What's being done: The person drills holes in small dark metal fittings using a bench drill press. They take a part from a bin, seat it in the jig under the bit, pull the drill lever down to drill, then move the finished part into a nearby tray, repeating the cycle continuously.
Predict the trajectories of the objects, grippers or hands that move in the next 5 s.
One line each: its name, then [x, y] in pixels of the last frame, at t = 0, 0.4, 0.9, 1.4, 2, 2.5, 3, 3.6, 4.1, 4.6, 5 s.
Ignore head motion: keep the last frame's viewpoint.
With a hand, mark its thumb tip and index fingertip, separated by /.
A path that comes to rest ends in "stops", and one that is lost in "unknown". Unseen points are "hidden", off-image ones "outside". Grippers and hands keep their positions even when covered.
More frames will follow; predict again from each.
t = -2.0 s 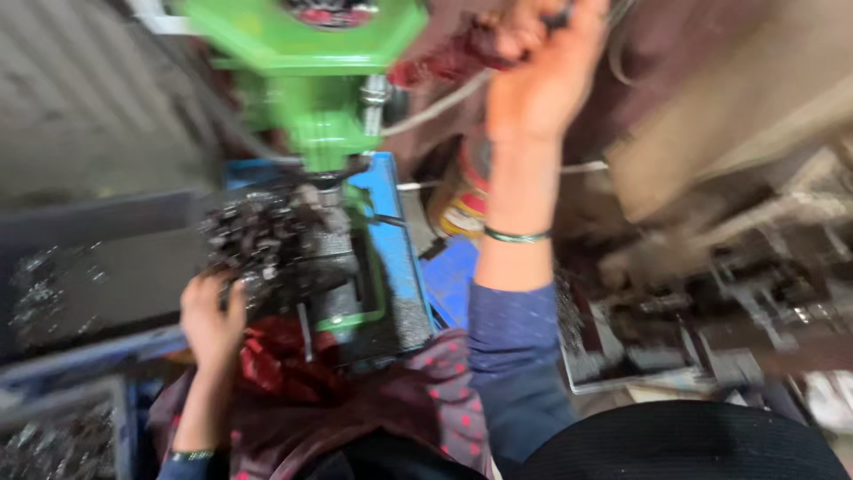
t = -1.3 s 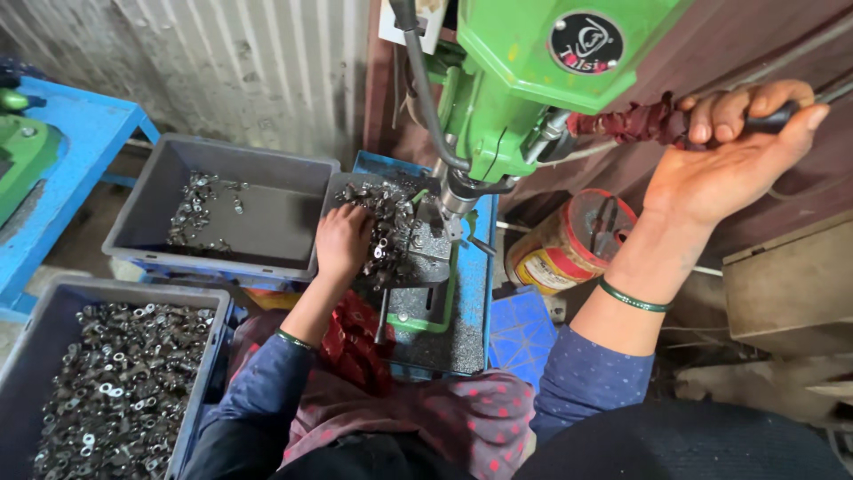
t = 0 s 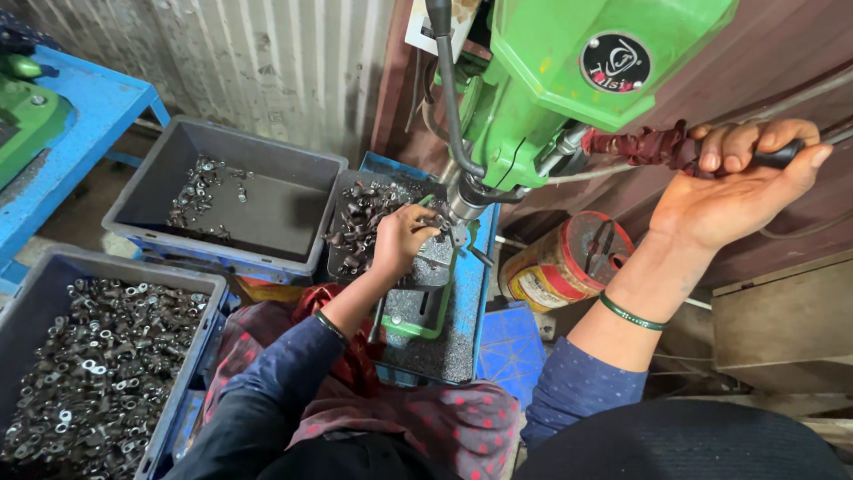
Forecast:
drill feed lever wrapped in red cloth: [680, 149] [665, 165] [621, 216] [635, 202] [683, 131] [662, 170] [615, 213] [676, 156] stops
small dark metal fitting: hidden hidden hidden hidden hidden hidden hidden hidden [362, 249] [429, 227] [433, 225]
left hand: [437, 232]/[432, 216] [442, 233]/[437, 219] [442, 231]/[435, 216] [430, 223]/[430, 217] [427, 228]/[422, 219] [421, 237]/[431, 212] [422, 230]/[433, 202] [416, 227]/[410, 217] [374, 276]/[364, 262] [424, 238]/[422, 216] [431, 232]/[426, 214]
right hand: [835, 158]/[761, 159] [807, 182]/[747, 190] [706, 276]/[668, 278] [740, 253]/[692, 256] [846, 115]/[775, 116] [799, 193]/[741, 195] [690, 284]/[654, 281] [827, 167]/[752, 170] [825, 166]/[752, 169] [821, 172]/[750, 175] [819, 170]/[749, 176]

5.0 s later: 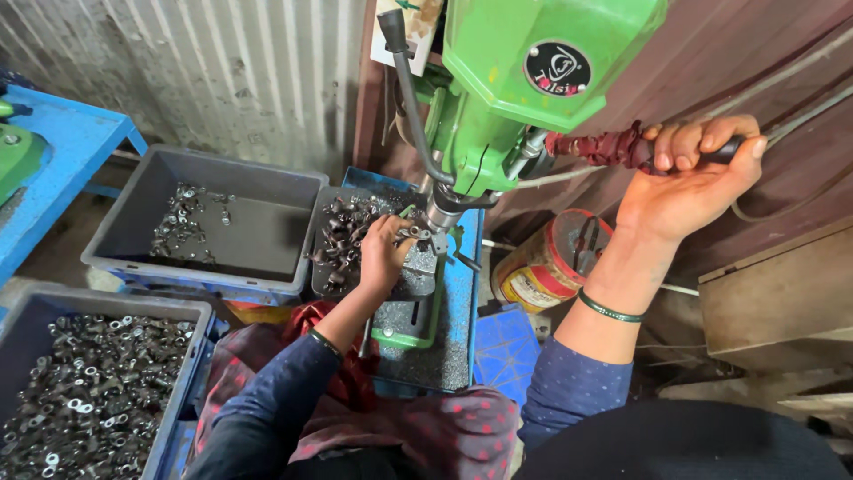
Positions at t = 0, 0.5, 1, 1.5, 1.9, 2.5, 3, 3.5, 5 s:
drill feed lever wrapped in red cloth: [636, 149] [634, 150] [590, 214] [598, 199] [635, 122] [636, 123] [638, 124] [624, 178] [645, 123]
left hand: [414, 241]/[407, 223] [418, 240]/[414, 224] [410, 248]/[410, 217] [352, 234]/[348, 214] [409, 229]/[403, 236] [411, 244]/[408, 231] [416, 246]/[412, 238] [415, 237]/[414, 230] [409, 243]/[410, 235]
right hand: [770, 144]/[708, 156] [769, 149]/[706, 163] [667, 266]/[636, 268] [704, 247]/[659, 246] [787, 93]/[712, 107] [787, 98]/[713, 109] [783, 102]/[719, 107] [739, 198]/[689, 210] [758, 92]/[726, 116]

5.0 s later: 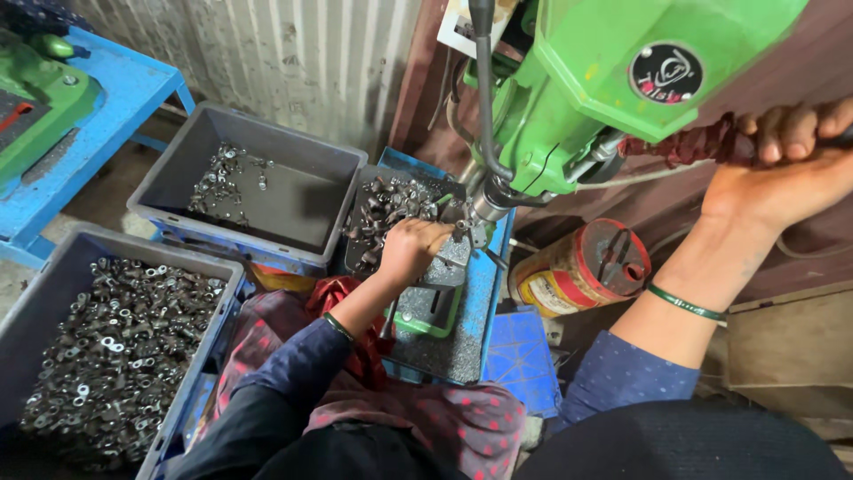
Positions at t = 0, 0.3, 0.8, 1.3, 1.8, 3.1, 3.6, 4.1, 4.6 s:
drill feed lever wrapped in red cloth: [722, 141] [727, 124] [723, 127] [727, 131] [728, 134] [652, 224] [728, 134] [725, 139] [702, 206]
small dark metal fitting: [456, 231] [458, 232] [353, 210] hidden hidden hidden hidden hidden hidden
small dark metal fitting: hidden hidden hidden [377, 216] [433, 222] [459, 222] [460, 226] [462, 232] [463, 225]
left hand: [448, 235]/[449, 226] [445, 238]/[449, 229] [350, 206]/[356, 205] [374, 232]/[388, 220] [446, 225]/[436, 213] [423, 226]/[428, 196] [460, 217]/[450, 230] [458, 242]/[451, 228] [457, 230]/[457, 220]
right hand: outside/[818, 145] outside/[823, 119] outside/[817, 121] outside/[825, 121] outside/[824, 126] [735, 298]/[692, 298] outside/[823, 120] outside/[822, 131] [828, 246]/[773, 256]

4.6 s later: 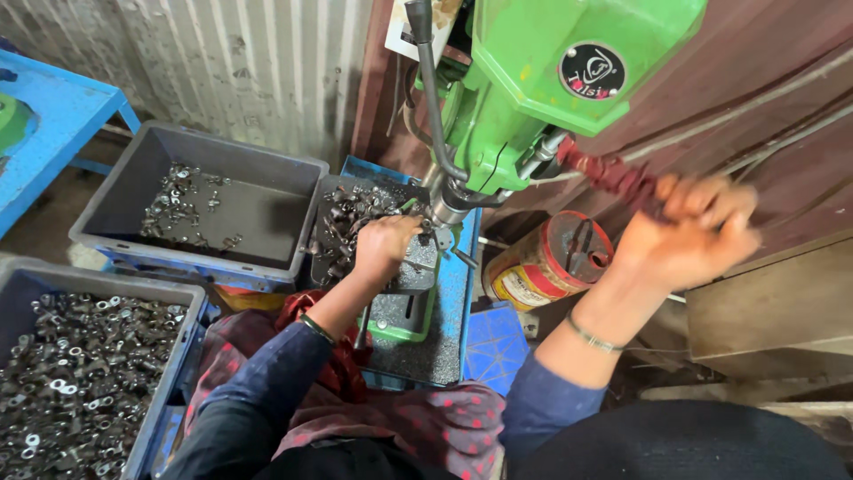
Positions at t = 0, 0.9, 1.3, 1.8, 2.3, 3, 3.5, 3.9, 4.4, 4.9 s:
drill feed lever wrapped in red cloth: [640, 188] [654, 155] [659, 127] [658, 136] [657, 137] [658, 139] [604, 212] [602, 212] [663, 139] [659, 143]
small dark metal fitting: [424, 225] [422, 225] [269, 211] hidden hidden hidden hidden hidden hidden hidden
small dark metal fitting: hidden hidden hidden [341, 233] [417, 226] stops
left hand: [419, 231]/[419, 221] [422, 228]/[420, 222] [304, 218]/[294, 206] [341, 243]/[337, 229] [420, 228]/[414, 220] [421, 236]/[414, 230] [421, 225]/[416, 225] [420, 226]/[415, 224] [414, 226]/[407, 227] [413, 238]/[409, 226]
right hand: [749, 215]/[705, 229] [781, 168]/[730, 163] [792, 116]/[742, 119] [793, 130]/[740, 131] [790, 132]/[736, 135] [787, 133]/[735, 137] [679, 279]/[647, 280] [682, 275]/[648, 276] [804, 129]/[739, 135] [800, 139]/[741, 139]

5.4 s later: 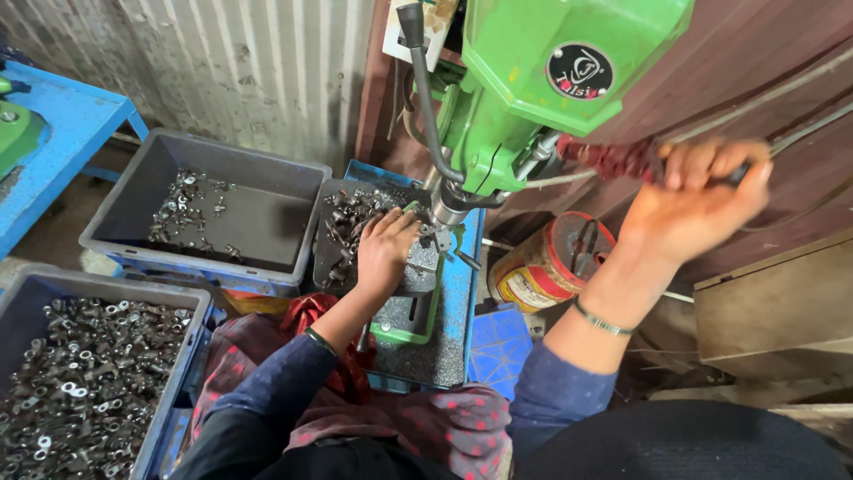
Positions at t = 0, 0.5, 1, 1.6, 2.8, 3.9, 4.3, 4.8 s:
drill feed lever wrapped in red cloth: [644, 161] [598, 215] [659, 137] [600, 216] [658, 129] [662, 134] [646, 168] [603, 217]
small dark metal fitting: hidden hidden hidden hidden [347, 244] [426, 233] stops
left hand: [410, 238]/[415, 220] [399, 233]/[411, 209] [411, 234]/[409, 221] [412, 238]/[416, 215] [356, 254]/[347, 239] [430, 240]/[416, 230] stops
right hand: [771, 173]/[718, 183] [671, 277]/[641, 277] [789, 117]/[745, 129] [671, 280]/[648, 284] [789, 116]/[748, 115] [789, 116]/[746, 122] [763, 185]/[724, 188] [678, 273]/[652, 275]

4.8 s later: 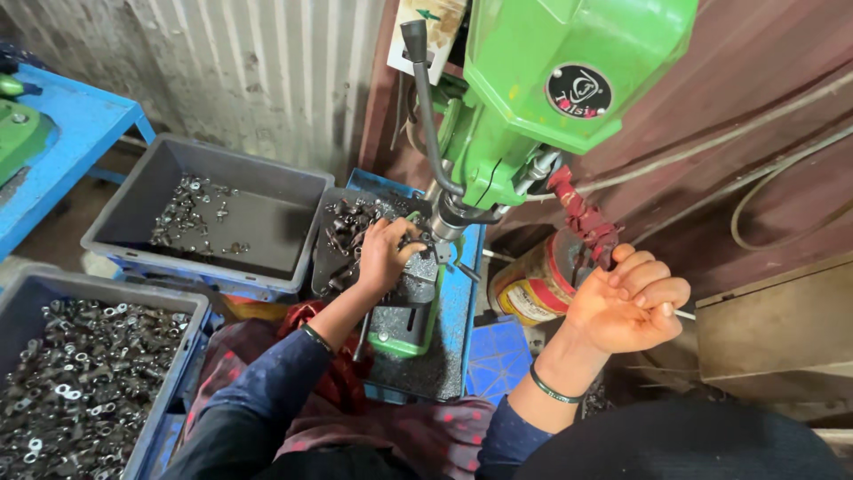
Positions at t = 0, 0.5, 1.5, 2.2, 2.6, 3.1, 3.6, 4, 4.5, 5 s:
drill feed lever wrapped in red cloth: [600, 235] [602, 232] [659, 145] [597, 235] [609, 226] [655, 166] [657, 167] [655, 169] [605, 231] [600, 238]
small dark metal fitting: [422, 240] [419, 241] [423, 245] [424, 239] [418, 241] [254, 214] hidden hidden hidden hidden
small dark metal fitting: hidden hidden hidden hidden hidden hidden [339, 263] [418, 239] stops
left hand: [423, 246]/[413, 236] [394, 231]/[387, 229] [415, 253]/[414, 238] [405, 258]/[415, 230] [405, 247]/[403, 232] [317, 228]/[304, 216] [350, 281]/[337, 264] [426, 243]/[419, 230] stops
right hand: [676, 294]/[649, 294] [686, 297]/[656, 293] [799, 127]/[746, 130] [667, 302]/[640, 299] [703, 283]/[670, 276] [789, 167]/[733, 170] [790, 168]/[736, 173] [785, 172]/[736, 176] [690, 293]/[660, 293] [665, 306]/[641, 306]

